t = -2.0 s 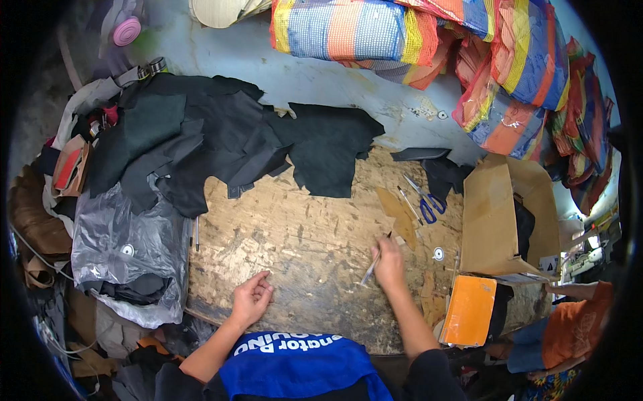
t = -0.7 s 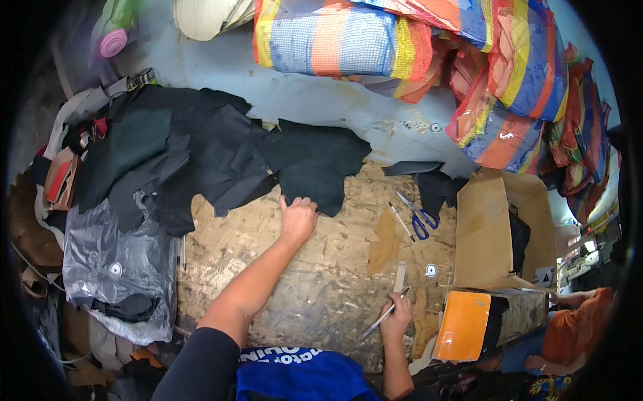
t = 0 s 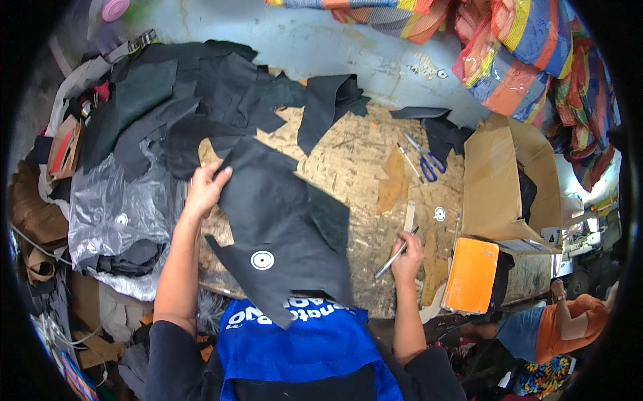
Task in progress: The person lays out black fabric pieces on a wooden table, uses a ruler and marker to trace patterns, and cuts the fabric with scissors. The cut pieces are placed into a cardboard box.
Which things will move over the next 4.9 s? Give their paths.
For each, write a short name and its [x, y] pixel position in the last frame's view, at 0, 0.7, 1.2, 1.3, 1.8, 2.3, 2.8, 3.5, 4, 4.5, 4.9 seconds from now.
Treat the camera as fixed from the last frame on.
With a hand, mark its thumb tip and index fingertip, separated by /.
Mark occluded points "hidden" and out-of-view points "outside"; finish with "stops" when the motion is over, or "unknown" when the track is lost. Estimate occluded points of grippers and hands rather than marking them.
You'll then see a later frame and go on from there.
clear marking pen: [396, 255] [352, 240] [304, 162] [304, 163] [302, 180] [347, 284] [423, 301] [363, 278] [348, 270] [345, 256] [364, 234]
broad black leather piece with greenish back: [279, 226] [270, 212] [218, 104] stops
branched black leather piece: [323, 105] [323, 105] [323, 105] [327, 104] [324, 105] [318, 184] [325, 228] [303, 222] [290, 222] [281, 219] [275, 204]
left hand: [231, 169]/[232, 162] [238, 177]/[237, 164] [201, 136]/[176, 126] [232, 165]/[228, 160] [289, 197]/[300, 197] [274, 173]/[326, 181] [264, 170]/[294, 180] [264, 162]/[273, 162] [245, 149]/[250, 151] [242, 170]/[246, 169] [259, 198]/[254, 182]
right hand: [401, 243]/[402, 235] [340, 219]/[345, 213] [310, 153]/[308, 147] [313, 149]/[308, 145] [306, 161]/[308, 152] [319, 281]/[321, 280] [396, 307]/[398, 299] [348, 266]/[363, 258] [329, 262]/[345, 250] [327, 248]/[341, 238] [352, 212]/[353, 209]

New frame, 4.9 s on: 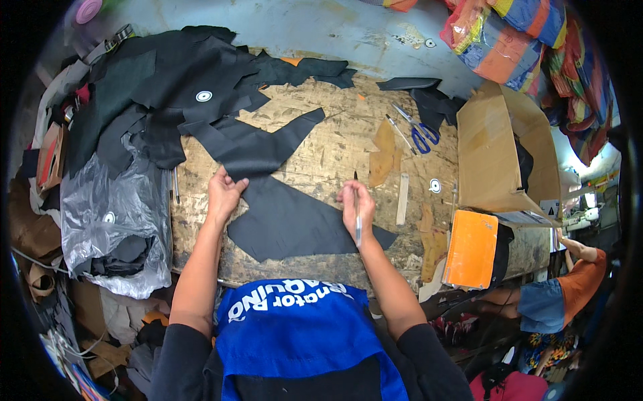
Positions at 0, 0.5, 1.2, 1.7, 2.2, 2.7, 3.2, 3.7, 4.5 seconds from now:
clear marking pen: [357, 210] [400, 206] [369, 250] [366, 249] [342, 190] [326, 185] [330, 183] [330, 184] [330, 268]
branched black leather piece: [263, 185] [261, 181] [273, 203] [271, 198] [285, 135] stops
long black leather piece: hidden hidden hidden hidden hidden hidden [120, 251] [119, 257] [224, 264]
left hand: [246, 180]/[240, 164] [241, 181]/[229, 162] [227, 161]/[218, 148] [238, 141]/[228, 123] [178, 137]/[166, 123] [127, 223]/[105, 205] [95, 239]/[78, 239] [83, 264]/[78, 258] [289, 279]/[287, 266]
right hand: [343, 188]/[344, 184] [394, 193]/[409, 189] [356, 240]/[361, 228] [353, 239]/[353, 228] [324, 182]/[335, 164] [307, 177]/[317, 159] [310, 176]/[320, 159] [312, 175]/[322, 159] [288, 278]/[264, 244]

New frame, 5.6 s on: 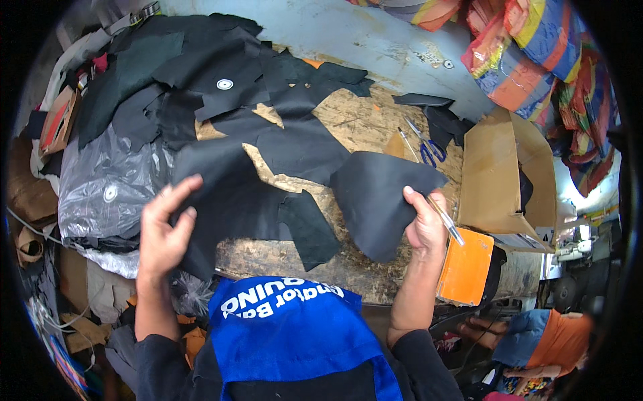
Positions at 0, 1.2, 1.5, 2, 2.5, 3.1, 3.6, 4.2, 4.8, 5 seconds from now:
clear marking pen: [440, 214] [434, 213] [432, 213] [472, 227] [482, 225] [457, 211] [447, 165] [343, 175] [343, 190] [421, 192]
long black leather piece: [241, 190] [241, 126] [252, 171] [287, 184] [298, 187] [305, 192] [349, 89] stops
small angular black leather piece: [306, 226] [325, 236] [329, 239] [329, 239] [329, 239] [329, 239] [329, 239] [328, 183] [334, 171] [334, 171]
notched black leather piece: [178, 118] [178, 118] [178, 118] [178, 118] [178, 118] [178, 118] [178, 118] [177, 123] [249, 179] [263, 149]
left hand: [186, 216]/[193, 180] [70, 130]/[81, 31] [127, 156]/[122, 104] [154, 183]/[160, 144] [175, 200]/[172, 142] [196, 189]/[214, 144] [249, 102]/[246, 73] [173, 118]/[163, 116] [190, 182]/[233, 127] [189, 184]/[206, 112]
right hand: [406, 190]/[407, 177] [347, 193]/[316, 179] [400, 207]/[409, 183] [443, 190]/[456, 178] [461, 199]/[475, 190] [427, 195]/[435, 183] [438, 142]/[442, 139] [327, 169]/[342, 152] [348, 155]/[293, 144] [407, 151]/[397, 124]

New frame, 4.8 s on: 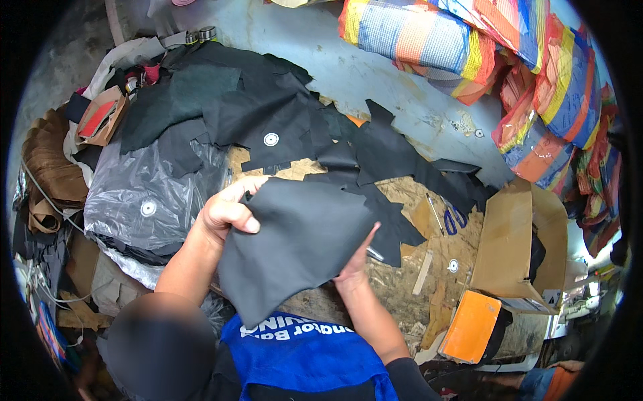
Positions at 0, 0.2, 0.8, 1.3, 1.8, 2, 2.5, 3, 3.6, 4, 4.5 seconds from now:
clear marking pen: [372, 252] [440, 261] [403, 311] [415, 296] [433, 275] [425, 237] [450, 210] [332, 244] [314, 251] [307, 255] [305, 257]
notched black leather piece: [296, 236] [314, 213] [302, 255] [305, 253] [310, 250] [310, 250] [310, 250] [310, 250] [302, 250] [297, 255] [297, 255]
tan cardboard pattern template: [422, 218] [422, 218] [422, 218] [422, 218] [422, 218] [421, 219] [434, 198] [294, 238] [284, 239] stops
narrow beige ruler strip: [422, 273] [422, 273] [422, 273] [422, 273] [444, 276] [438, 281] stops
left hand: [243, 228]/[286, 185] [237, 227]/[260, 162] [245, 250]/[250, 218] [241, 244]/[242, 214] [292, 270]/[288, 231] [309, 277]/[307, 242] [308, 295]/[317, 265] [253, 260]/[233, 251] [270, 258]/[248, 232] [264, 269]/[261, 256] [266, 261]/[266, 254]
right hand: [381, 222]/[332, 203] [433, 224]/[427, 198] [392, 291]/[407, 287] [411, 284]/[421, 284] [432, 268]/[441, 266] [424, 234]/[438, 233] [446, 200]/[449, 200] [331, 229]/[334, 211] [306, 250]/[313, 238] [300, 249]/[307, 239] [301, 249]/[307, 239]

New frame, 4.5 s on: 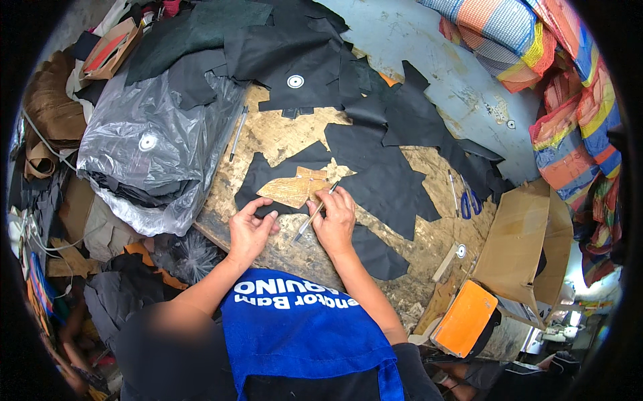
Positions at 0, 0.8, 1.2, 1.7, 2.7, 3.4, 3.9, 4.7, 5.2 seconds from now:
clear marking pen: [315, 213] [316, 232] [328, 223] [331, 220] [279, 186] [292, 165] [298, 168] [352, 186] [324, 212]
tan cardboard pattern template: [295, 188] [282, 198] [283, 196] [283, 195] [287, 196] [270, 196] [269, 196] [280, 192] [284, 199]
left hand: [272, 212]/[273, 204] [298, 244]/[289, 209] [287, 231]/[274, 198] [294, 235]/[291, 206] [309, 242]/[305, 209] [312, 243]/[304, 210] [311, 242]/[309, 209] [307, 244]/[307, 207] [311, 184]/[302, 179]
right hand: [311, 203]/[320, 194] [312, 212]/[314, 202] [323, 209]/[331, 201] [324, 209]/[335, 202] [254, 199]/[255, 196] [272, 176]/[276, 175] [281, 170]/[284, 168] [330, 186]/[333, 187] [317, 210]/[319, 210]

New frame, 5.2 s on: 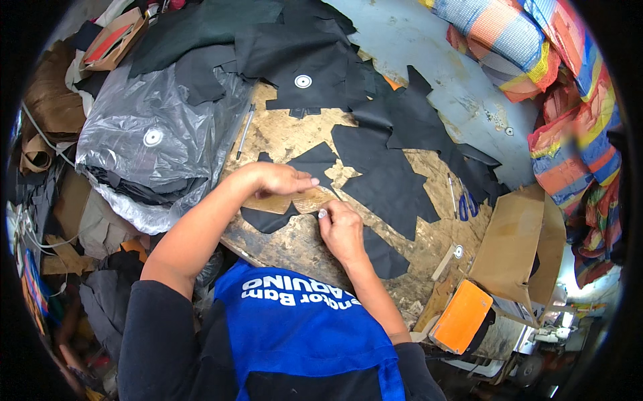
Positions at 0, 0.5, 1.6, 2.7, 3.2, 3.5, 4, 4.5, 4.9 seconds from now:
clear marking pen: [330, 212] [274, 207] [314, 189] [347, 204] [359, 213] [352, 210] [357, 208] [403, 244] [403, 229]
tan cardboard pattern template: [291, 198] [296, 197] [282, 198] [289, 197] [276, 210] [258, 224] [260, 223] [287, 186] [279, 176]
left hand: [319, 184]/[307, 179] [315, 168]/[303, 190] [312, 173]/[301, 192] [304, 183]/[298, 179] [275, 257]/[279, 223] [258, 266]/[261, 236] [241, 240]/[240, 222] [266, 191]/[257, 174] [267, 174]/[256, 162]
right hand: [323, 210]/[325, 210] [252, 211]/[254, 206] [295, 199]/[297, 201] [330, 206]/[331, 208] [338, 204]/[335, 205] [332, 206]/[333, 204] [337, 203]/[336, 204] [400, 230]/[415, 228] [404, 223]/[412, 219]

